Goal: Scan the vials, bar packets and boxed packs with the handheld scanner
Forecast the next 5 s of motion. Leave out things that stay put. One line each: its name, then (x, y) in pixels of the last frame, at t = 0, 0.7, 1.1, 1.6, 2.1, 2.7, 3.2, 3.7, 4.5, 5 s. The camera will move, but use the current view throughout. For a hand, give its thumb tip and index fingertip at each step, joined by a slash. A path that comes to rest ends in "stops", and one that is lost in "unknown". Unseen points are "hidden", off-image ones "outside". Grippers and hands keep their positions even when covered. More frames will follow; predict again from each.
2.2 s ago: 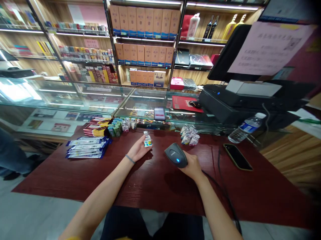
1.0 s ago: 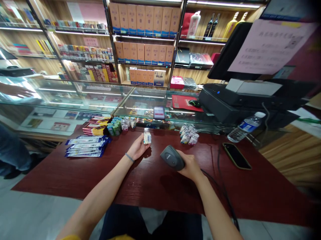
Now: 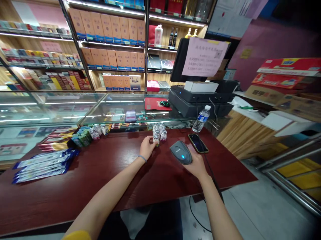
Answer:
gray handheld barcode scanner: (182, 153) (183, 153) (175, 151) (160, 149) (150, 148) (149, 151) (144, 157) (146, 155) (173, 150) (187, 155)
small white vial with colorful label: (105, 130) (105, 130) (105, 130) (105, 130) (107, 129) (122, 137) (120, 141) (122, 140) (149, 141) (160, 144)
left hand: (158, 143)/(155, 138) (161, 144)/(157, 139) (138, 137)/(133, 133) (109, 132)/(102, 124) (112, 132)/(108, 127) (116, 134)/(118, 133) (117, 136)/(121, 137) (118, 137)/(121, 136) (151, 142)/(147, 138) (162, 147)/(159, 142)
right hand: (182, 158)/(180, 150) (183, 158)/(182, 149) (176, 155)/(174, 146) (161, 153)/(159, 145) (151, 153)/(149, 145) (149, 157)/(148, 146) (148, 161)/(143, 152) (149, 160)/(145, 149) (173, 156)/(173, 146) (187, 161)/(187, 150)

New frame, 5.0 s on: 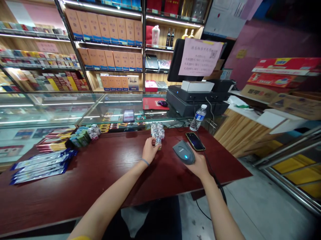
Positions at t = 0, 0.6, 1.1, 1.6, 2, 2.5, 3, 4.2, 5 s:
gray handheld barcode scanner: (184, 153) (180, 150) (159, 148) (149, 149) (148, 152) (142, 158) (142, 159) (187, 154) (178, 152)
small white vial with purple label: hidden (94, 131) (94, 131) (92, 131) (115, 133) (119, 143) (121, 142) (164, 135) (159, 129)
left hand: (160, 145)/(157, 141) (151, 141)/(144, 136) (96, 133)/(93, 125) (94, 133)/(93, 131) (111, 131)/(109, 128) (116, 138)/(119, 136) (117, 138)/(119, 134) (167, 138)/(165, 132) (162, 132)/(158, 128)
right hand: (184, 158)/(184, 147) (178, 155)/(179, 146) (158, 152)/(158, 146) (150, 153)/(149, 145) (149, 155)/(147, 148) (147, 163)/(141, 151) (146, 163)/(140, 153) (188, 160)/(187, 150) (178, 157)/(177, 150)

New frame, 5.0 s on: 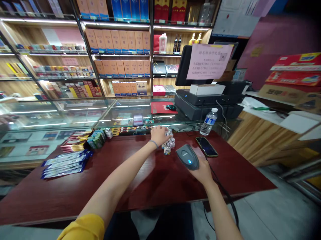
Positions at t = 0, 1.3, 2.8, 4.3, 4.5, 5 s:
gray handheld barcode scanner: (188, 157) (158, 154) (150, 160) (202, 165) stops
small white vial with purple label: (108, 133) (109, 133) (129, 143) (175, 145) stops
left hand: (171, 136)/(166, 132) (113, 135)/(113, 131) (126, 140)/(127, 136) (179, 149)/(173, 141) stops
right hand: (188, 163)/(187, 155) (159, 158)/(157, 149) (154, 165)/(148, 156) (204, 171)/(202, 162) stops

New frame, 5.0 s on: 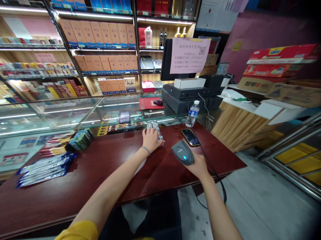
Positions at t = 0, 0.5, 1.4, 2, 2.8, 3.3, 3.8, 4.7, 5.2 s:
gray handheld barcode scanner: (183, 153) (181, 152) (137, 150) (128, 150) (133, 147) (135, 147) (136, 148) (135, 159) (145, 149)
green boxed pack: (75, 145) (75, 145) (75, 145) (72, 144) (82, 143) (79, 144) (83, 137) (115, 140) (122, 137)
left hand: (163, 141)/(158, 135) (162, 141)/(156, 134) (99, 143)/(96, 139) (85, 146)/(76, 138) (84, 145)/(83, 142) (82, 145)/(79, 143) (85, 139)/(81, 136) (114, 135)/(118, 134) (122, 136)/(123, 134)
right hand: (184, 158)/(183, 150) (181, 157)/(181, 147) (138, 153)/(136, 146) (130, 155)/(126, 147) (133, 151)/(131, 145) (135, 151)/(133, 146) (137, 151)/(135, 146) (139, 162)/(135, 155) (146, 154)/(143, 146)

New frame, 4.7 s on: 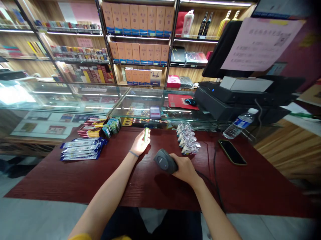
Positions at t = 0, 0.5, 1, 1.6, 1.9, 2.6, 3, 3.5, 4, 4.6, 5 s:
gray handheld barcode scanner: (166, 162) (180, 155) (202, 155) (205, 157) (205, 157) (182, 153) (169, 154) (169, 153) (170, 151) (161, 159) (161, 161)
green boxed pack: (146, 135) (155, 135) (172, 127) stops
blue-green boxed pack: hidden hidden hidden hidden hidden (106, 130) (104, 129) (106, 129) (123, 130) (139, 137) (140, 138)
left hand: (145, 130)/(148, 130) (155, 133)/(153, 130) (174, 129)/(172, 124) (176, 128)/(173, 123) (175, 130)/(172, 124) (127, 130)/(124, 126) (107, 131)/(105, 126) (107, 133)/(108, 129) (122, 129)/(119, 125) (138, 133)/(139, 130) (139, 133)/(140, 130)
right hand: (170, 167)/(168, 159) (181, 161)/(179, 151) (201, 160)/(200, 151) (204, 161)/(202, 152) (204, 160)/(203, 153) (181, 158)/(180, 148) (169, 158)/(168, 150) (169, 158)/(168, 151) (170, 157)/(170, 150) (165, 165)/(162, 152) (165, 167)/(161, 156)

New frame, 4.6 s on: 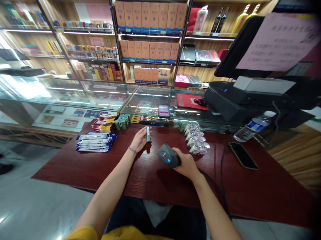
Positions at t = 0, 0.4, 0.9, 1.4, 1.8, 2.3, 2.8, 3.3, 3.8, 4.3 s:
gray handheld barcode scanner: (169, 157) (169, 159) (188, 154) (215, 156) (218, 157) (214, 154) (189, 149) (174, 150) (175, 151) (184, 152)
blue-green boxed pack: (148, 134) (149, 135) (161, 131) (178, 126) stops
green boxed pack: hidden hidden hidden (118, 125) (118, 125) (118, 125) (118, 125) (120, 123) (124, 126) (150, 125)
left hand: (147, 130)/(148, 127) (148, 130)/(148, 127) (162, 130)/(158, 125) (179, 126)/(177, 122) (179, 126)/(177, 122) (175, 128)/(172, 122) (140, 127)/(137, 122) (126, 126)/(123, 119) (126, 128)/(125, 125) (147, 122)/(147, 117)
right hand: (173, 163)/(170, 150) (173, 164)/(169, 154) (190, 159)/(188, 150) (215, 160)/(214, 151) (220, 161)/(217, 152) (213, 158)/(213, 148) (189, 153)/(189, 146) (176, 155)/(174, 149) (177, 156)/(175, 150) (184, 156)/(184, 147)

